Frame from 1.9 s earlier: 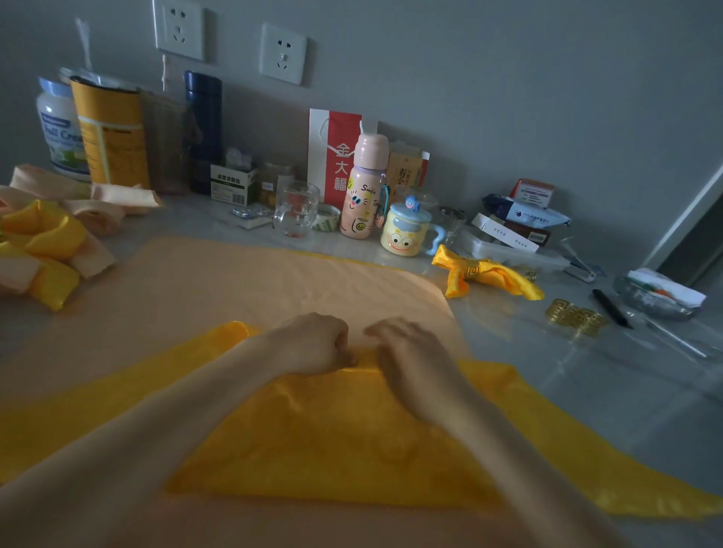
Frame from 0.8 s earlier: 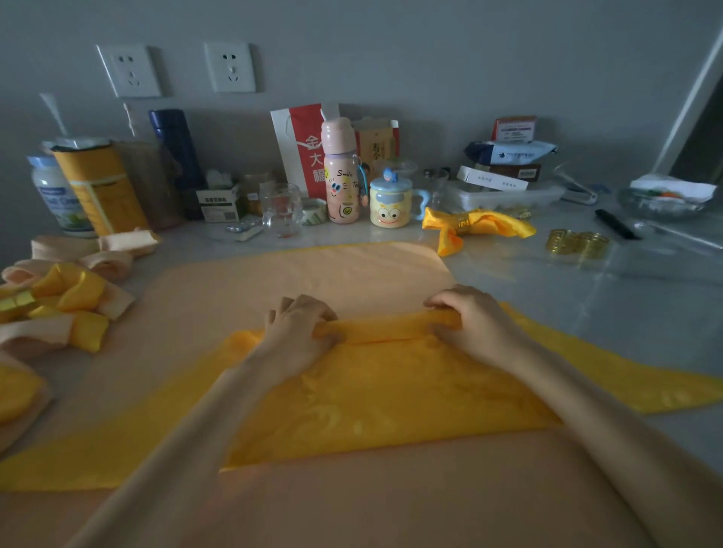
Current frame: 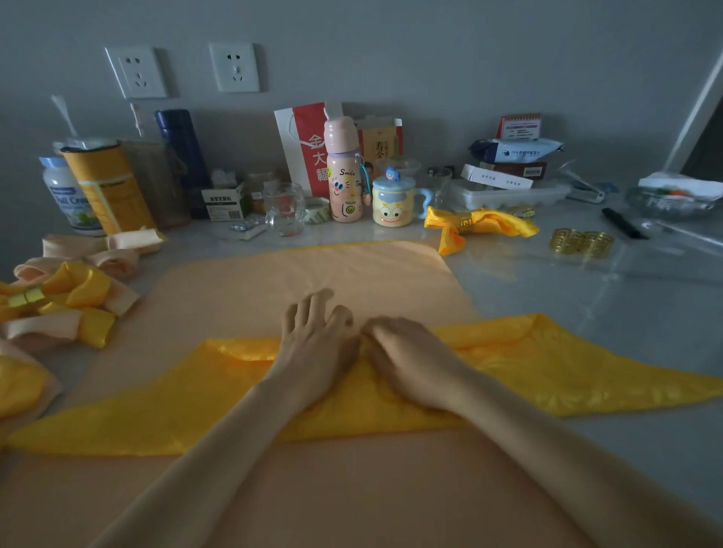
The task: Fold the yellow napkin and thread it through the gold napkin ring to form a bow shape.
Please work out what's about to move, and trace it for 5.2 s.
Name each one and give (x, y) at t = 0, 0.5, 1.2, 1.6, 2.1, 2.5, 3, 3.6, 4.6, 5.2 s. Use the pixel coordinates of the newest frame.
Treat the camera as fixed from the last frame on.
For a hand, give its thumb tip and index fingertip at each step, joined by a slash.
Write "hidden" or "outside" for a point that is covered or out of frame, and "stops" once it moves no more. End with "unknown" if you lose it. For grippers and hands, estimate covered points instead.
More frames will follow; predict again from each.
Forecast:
yellow satin napkin: (364, 390) (377, 379) (389, 376) (388, 374) (385, 382) (384, 391) (393, 387) (402, 390) (407, 423) (420, 435)
left hand: (359, 330)/(347, 321) (351, 329)/(342, 301) (352, 333)/(342, 309) (354, 335)/(354, 323) (361, 353)/(350, 334) (363, 353)/(350, 332) (360, 356)/(348, 324) (365, 364)/(355, 347) (369, 416)/(389, 394) (368, 420)/(407, 388)
right hand: (367, 340)/(362, 329) (399, 350)/(415, 306) (414, 342)/(408, 319) (415, 337)/(408, 316) (429, 339)/(408, 320) (400, 339)/(398, 339) (431, 354)/(443, 320) (443, 364)/(426, 336) (481, 435)/(454, 421) (426, 383)/(411, 383)

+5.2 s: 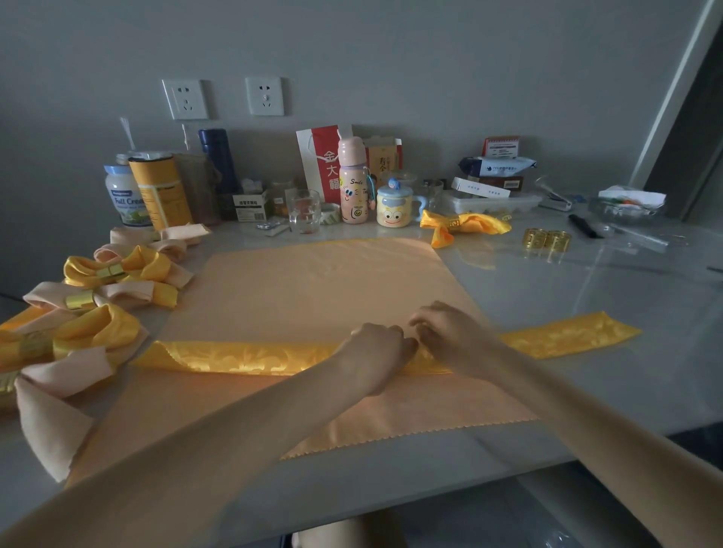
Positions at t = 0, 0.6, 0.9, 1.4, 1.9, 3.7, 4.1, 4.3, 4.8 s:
yellow satin napkin: (416, 359) (417, 360) (409, 361) (411, 366) (436, 305) (358, 312) (347, 313) (332, 341) (365, 332)
left hand: (380, 347)/(407, 329) (379, 361)/(398, 344) (407, 352)/(386, 358) (451, 353)/(442, 347) (422, 293)/(433, 280) (339, 317)/(319, 313) unknown
right hand: (420, 322)/(410, 326) (486, 333)/(494, 309) (484, 331)/(491, 311) (498, 331)/(505, 330) (498, 301)/(506, 299) (418, 313)/(406, 319) (365, 336)/(354, 333) (366, 336)/(359, 335) (355, 345)/(362, 337)

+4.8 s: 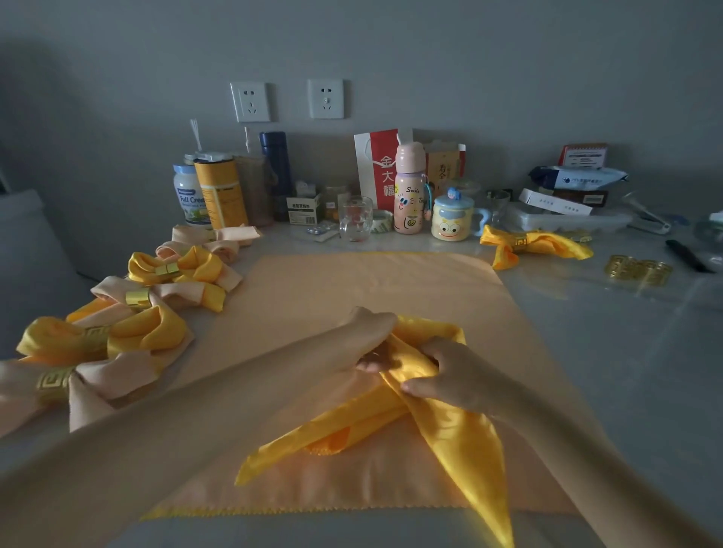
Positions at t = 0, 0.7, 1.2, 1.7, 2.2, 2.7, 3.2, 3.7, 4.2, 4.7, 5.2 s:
yellow satin napkin: (409, 367) (419, 375) (442, 357) (439, 307) (425, 307) (394, 328) (368, 309) (364, 310) (361, 310) (358, 298) (371, 282)
gold napkin ring: (621, 267) (621, 267) (621, 267) (621, 267) (607, 253) (444, 295) (445, 330) (432, 325) (422, 332) (415, 325) (409, 315)
left hand: (386, 330)/(385, 350) (402, 373)/(400, 381) (443, 343)/(440, 348) (441, 286)/(430, 301) (423, 291)/(416, 300) (386, 347)/(390, 297) (433, 358)/(429, 308) (419, 326)/(427, 337) (406, 332)/(413, 341) (427, 341)/(435, 303) (418, 333)/(428, 298)
right hand: (397, 382)/(405, 371) (422, 385)/(426, 386) (473, 325)/(471, 333) (598, 290)/(623, 252) (603, 262)/(604, 259) (440, 305)/(439, 305) (456, 322)/(459, 342) (444, 331)/(432, 334) (432, 337)/(422, 341) (425, 322)/(431, 330) (430, 321)/(435, 325)

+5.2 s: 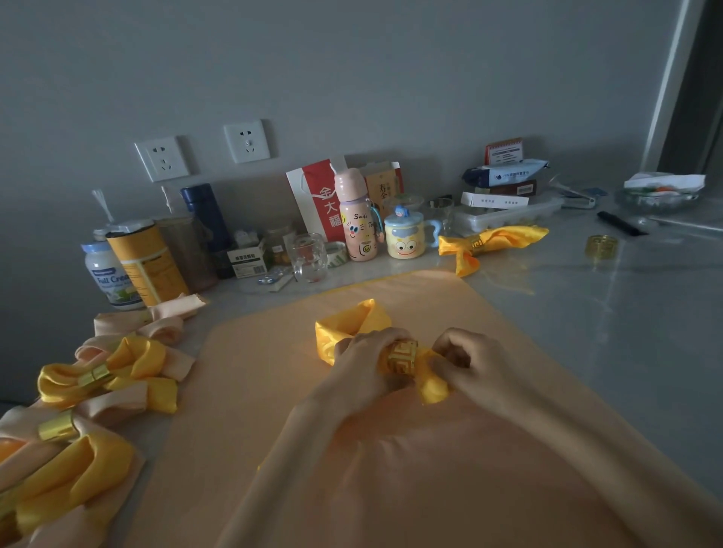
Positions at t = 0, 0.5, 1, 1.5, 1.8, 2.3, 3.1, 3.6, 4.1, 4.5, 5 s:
yellow satin napkin: (350, 330) (396, 362) (368, 335) (365, 369) (357, 366) (379, 350) (375, 393) (412, 363) (394, 339) (415, 328) (409, 334)
gold napkin ring: (401, 357) (378, 355) (384, 354) (365, 348) (375, 356) (403, 317) (384, 350) (384, 342) (357, 331) (386, 320) (382, 327)
left hand: (417, 374)/(416, 332) (388, 365)/(395, 329) (391, 359)/(395, 324) (345, 360)/(371, 326) (361, 302)/(346, 286) (368, 331)/(379, 333) (404, 373)/(404, 338) (402, 366)/(389, 331) (377, 352)/(365, 317) (388, 334)/(365, 307) (353, 328)/(347, 344)
right hand: (425, 357)/(433, 362) (446, 359)/(436, 364) (401, 347)/(415, 368) (382, 357)/(360, 351) (386, 338)/(374, 347) (400, 319)/(395, 331) (400, 349)/(396, 364) (408, 325)/(401, 336) (399, 305)/(393, 342) (411, 303)/(405, 323) (418, 322)/(419, 321)

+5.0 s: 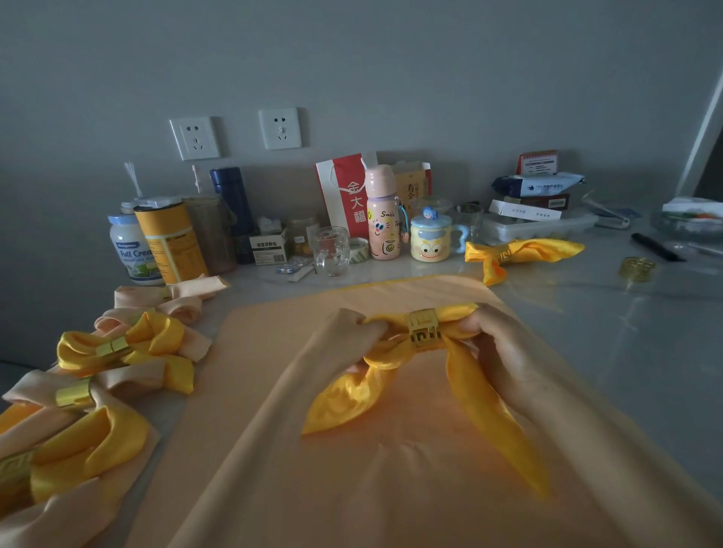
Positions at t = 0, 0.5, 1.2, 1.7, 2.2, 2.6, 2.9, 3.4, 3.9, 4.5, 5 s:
yellow satin napkin: (443, 339) (423, 332) (439, 305) (445, 307) (452, 314) (461, 320) (453, 313) (431, 331) (465, 332) (453, 317) (433, 308)
gold napkin ring: (424, 329) (402, 324) (426, 290) (433, 287) (431, 307) (444, 313) (433, 301) (427, 314) (461, 311) (439, 305) (412, 300)
left hand: (382, 328)/(376, 344) (368, 327)/(362, 333) (406, 298)/(404, 309) (412, 297)/(418, 307) (409, 279)/(429, 314) (420, 309)/(425, 314) (408, 299)/(416, 306) (426, 324)/(420, 329) (457, 337)/(452, 334) (427, 304)/(426, 308) (415, 290)/(425, 298)
right hand: (455, 328)/(456, 327) (449, 320)/(448, 308) (452, 297)/(439, 305) (454, 300)/(442, 305) (458, 319)/(451, 302) (462, 310)/(449, 309) (453, 310)/(439, 303) (445, 323)/(436, 341) (433, 350)/(432, 325) (428, 323)/(419, 320) (440, 301)/(426, 317)

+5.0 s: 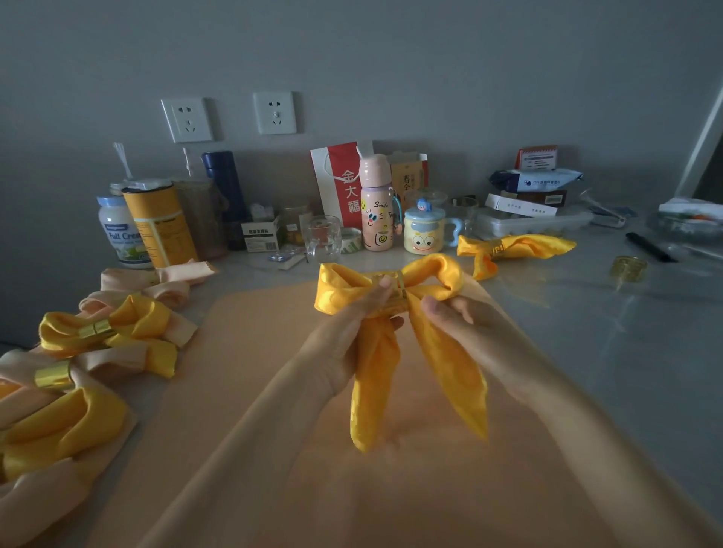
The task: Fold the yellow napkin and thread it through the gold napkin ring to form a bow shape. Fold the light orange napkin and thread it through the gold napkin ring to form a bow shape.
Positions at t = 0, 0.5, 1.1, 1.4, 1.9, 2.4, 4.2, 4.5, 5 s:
yellow satin napkin: (411, 299) (427, 311) (495, 296) (539, 279) (535, 270) (561, 277) (558, 269) stops
gold napkin ring: (391, 290) (409, 302) (480, 288) (530, 278) (540, 269) (558, 273) (553, 265) stops
left hand: (395, 281)/(406, 289) (410, 298)/(414, 302) (458, 257)/(447, 291) (507, 267)/(508, 280) (541, 280)/(513, 277) (546, 303)/(532, 316) (598, 500)/(512, 387) outside/(555, 450) outside/(562, 486)
right hand: (416, 292)/(404, 308) (425, 304)/(422, 294) (499, 290)/(498, 292) (549, 269)/(568, 267) (555, 271)/(555, 264) (595, 265)/(594, 276) (572, 330)/(557, 335) (589, 386)/(560, 385) (670, 464)/(593, 448)

